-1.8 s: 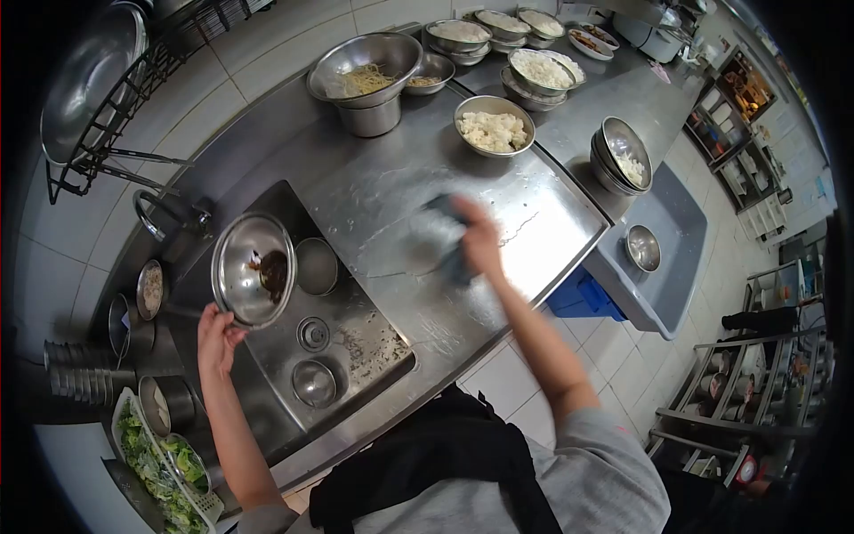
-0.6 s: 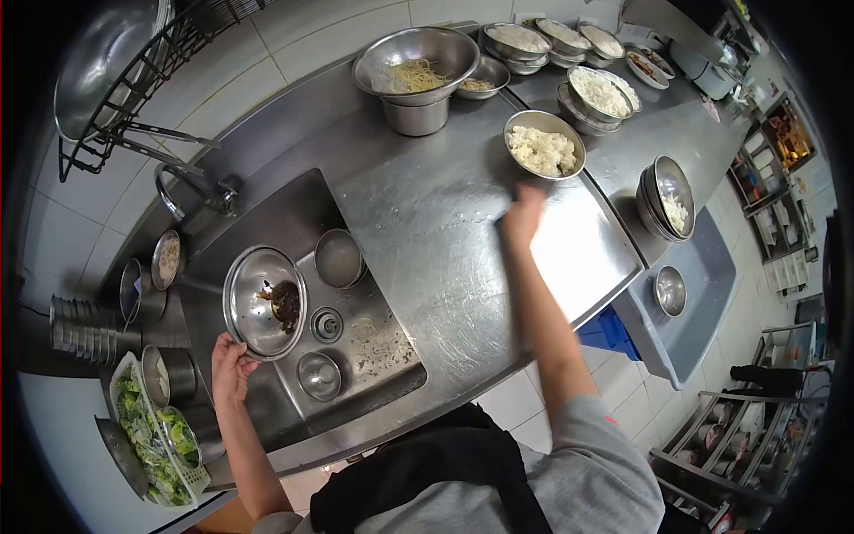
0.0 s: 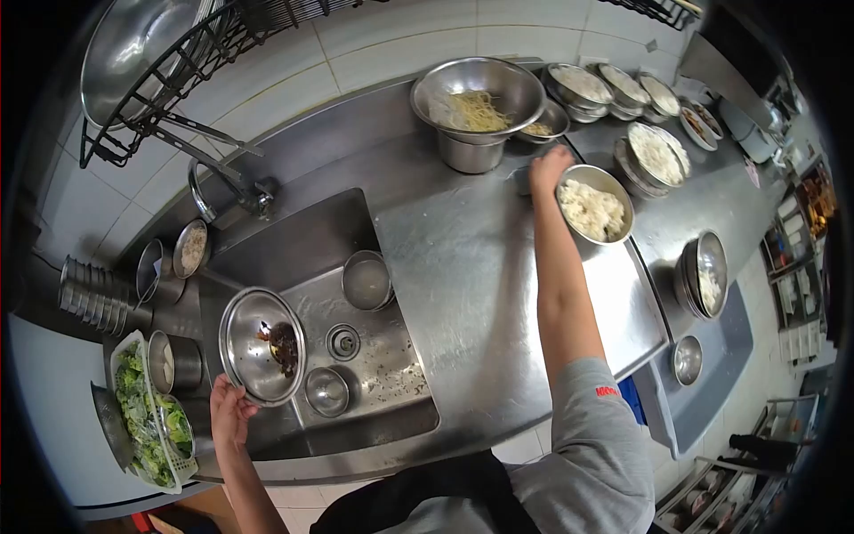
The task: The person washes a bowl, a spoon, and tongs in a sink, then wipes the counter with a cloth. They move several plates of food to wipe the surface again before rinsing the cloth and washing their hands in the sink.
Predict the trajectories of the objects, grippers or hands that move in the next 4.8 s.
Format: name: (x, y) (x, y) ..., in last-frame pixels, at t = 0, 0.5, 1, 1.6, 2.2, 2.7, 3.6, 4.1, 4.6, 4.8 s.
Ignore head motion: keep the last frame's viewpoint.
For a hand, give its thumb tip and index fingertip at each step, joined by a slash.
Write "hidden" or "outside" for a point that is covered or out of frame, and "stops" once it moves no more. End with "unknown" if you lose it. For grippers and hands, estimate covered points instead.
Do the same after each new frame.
blue-gray cloth: (528, 178) (374, 246) (544, 190) (599, 323) (601, 282) (601, 251) (541, 171) (400, 239) (366, 197) (376, 167)
steel bowl with dark sauce: (263, 346) (274, 337) (287, 348) (509, 271) (648, 310) stops
steel bowl of white food chunks: (594, 206) (594, 206) (594, 206) (594, 206) (594, 206) (550, 212) (317, 290) (561, 207) stops
left hand: (240, 381)/(235, 372) (245, 372)/(241, 363) (258, 382)/(255, 372) (447, 284)/(450, 266) (610, 251)/(589, 246) (522, 229)/(513, 208) (283, 332)/(276, 303) (541, 222)/(526, 203) (307, 310)/(297, 284) (232, 437)/(224, 424)
right hand: (542, 155)/(557, 146) (395, 240)/(387, 226) (536, 194)/(546, 178) (611, 324)/(614, 291) (480, 373)/(482, 337) (604, 247)/(626, 237) (543, 175)/(541, 161) (403, 267)/(388, 242) (372, 185)/(362, 171) (369, 152)/(375, 137)

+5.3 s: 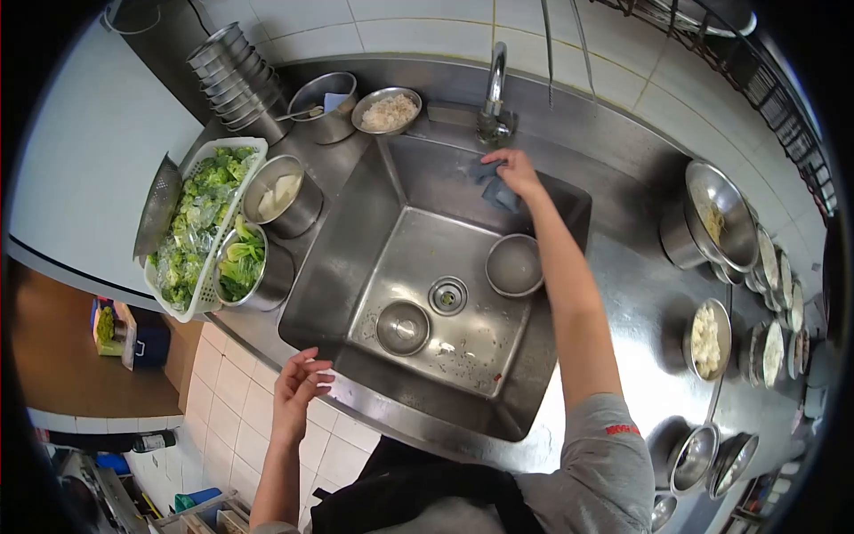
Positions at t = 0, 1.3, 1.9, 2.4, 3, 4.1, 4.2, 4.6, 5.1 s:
blue-gray cloth: (494, 184) (209, 314) (385, 367) (547, 424) (500, 224) (499, 210) (502, 193) (463, 202) (498, 193)
right hand: (500, 175)/(487, 164) (209, 328)/(206, 321) (400, 378)/(387, 357) (557, 433)/(575, 411) (513, 168)/(515, 167) (526, 150)/(524, 158) (519, 154)/(517, 161) (470, 126)/(477, 136) (517, 131)/(531, 133)

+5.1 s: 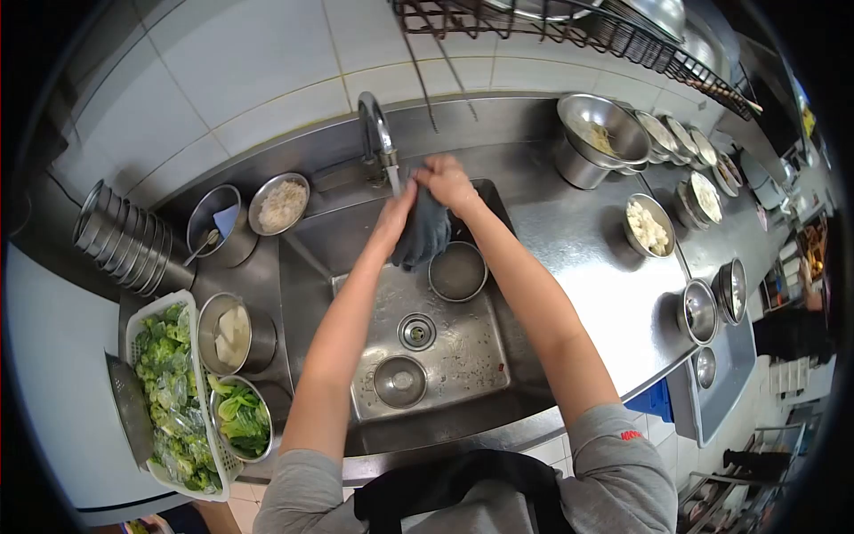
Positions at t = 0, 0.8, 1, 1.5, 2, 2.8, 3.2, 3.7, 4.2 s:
blue-gray cloth: (422, 227) (417, 237) (424, 229) (405, 218) (405, 211) (417, 201) (424, 200) (413, 207) (399, 219)
left hand: (412, 182)/(418, 190) (402, 181)/(403, 181) (401, 170)/(404, 163) (403, 206)/(418, 205) (415, 167)/(416, 175) (401, 214)/(413, 222) (401, 228)/(405, 222) (387, 173)/(403, 176) (382, 200)/(387, 192)
right hand: (411, 167)/(422, 161) (414, 182)/(419, 178) (399, 175)/(414, 155) (400, 196)/(405, 202) (385, 231)/(403, 187) (425, 164)/(406, 156) (442, 162)/(420, 155) (422, 212)/(413, 197) (401, 200)/(397, 195)

